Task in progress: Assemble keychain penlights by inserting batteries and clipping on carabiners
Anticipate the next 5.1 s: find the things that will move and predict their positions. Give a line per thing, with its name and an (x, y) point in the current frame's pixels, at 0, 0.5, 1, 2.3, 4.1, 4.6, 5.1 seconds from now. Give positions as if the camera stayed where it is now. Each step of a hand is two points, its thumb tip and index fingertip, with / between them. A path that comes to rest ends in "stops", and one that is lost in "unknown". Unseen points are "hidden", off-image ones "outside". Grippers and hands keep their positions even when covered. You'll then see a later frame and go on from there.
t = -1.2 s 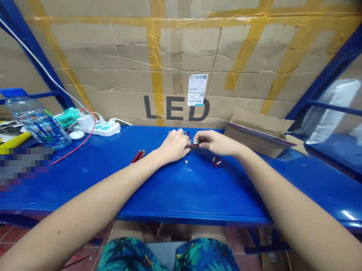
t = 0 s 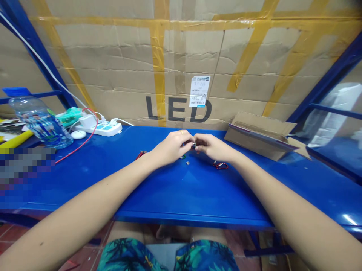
green penlight: (191, 144) (191, 144) (191, 144) hidden (180, 135) stops
left hand: (192, 143)/(195, 145) (192, 144)/(193, 144) (193, 145)/(195, 146) (192, 147)/(192, 148) (182, 131)/(187, 130) stops
right hand: (196, 149)/(195, 147) (198, 148)/(195, 147) (199, 147)/(195, 147) (196, 150)/(194, 150) (252, 132)/(251, 136) (237, 135)/(240, 136) (248, 133)/(246, 134)

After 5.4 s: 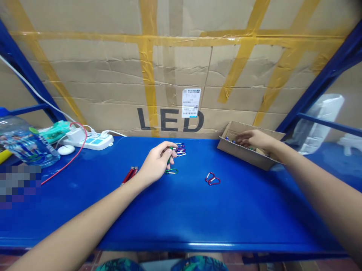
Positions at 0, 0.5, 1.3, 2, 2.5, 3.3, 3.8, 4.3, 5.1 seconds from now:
small open cardboard box: (249, 147) (248, 148) (247, 151) (247, 151) (246, 151) (246, 151) (247, 149) (246, 152) (245, 153)
black penlight: hidden hidden hidden hidden hidden (241, 140) (235, 145) hidden hidden
left hand: (172, 149)/(178, 148) (176, 151)/(180, 151) (180, 154)/(183, 153) (179, 154)/(183, 154) (177, 154)/(183, 153) (177, 153)/(182, 153) (177, 151)/(182, 152) (178, 150)/(182, 150) (173, 148)/(176, 147)

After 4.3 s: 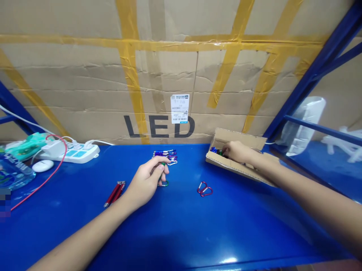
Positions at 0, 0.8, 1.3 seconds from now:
green penlight: (162, 166) (157, 163) (154, 163)
small open cardboard box: (238, 157) (234, 166) (234, 166)
left hand: (165, 164)/(171, 163) (161, 162)/(164, 159) (157, 162)/(162, 159)
right hand: (228, 153)/(222, 155) (187, 146)/(193, 150) (199, 161)/(198, 162)

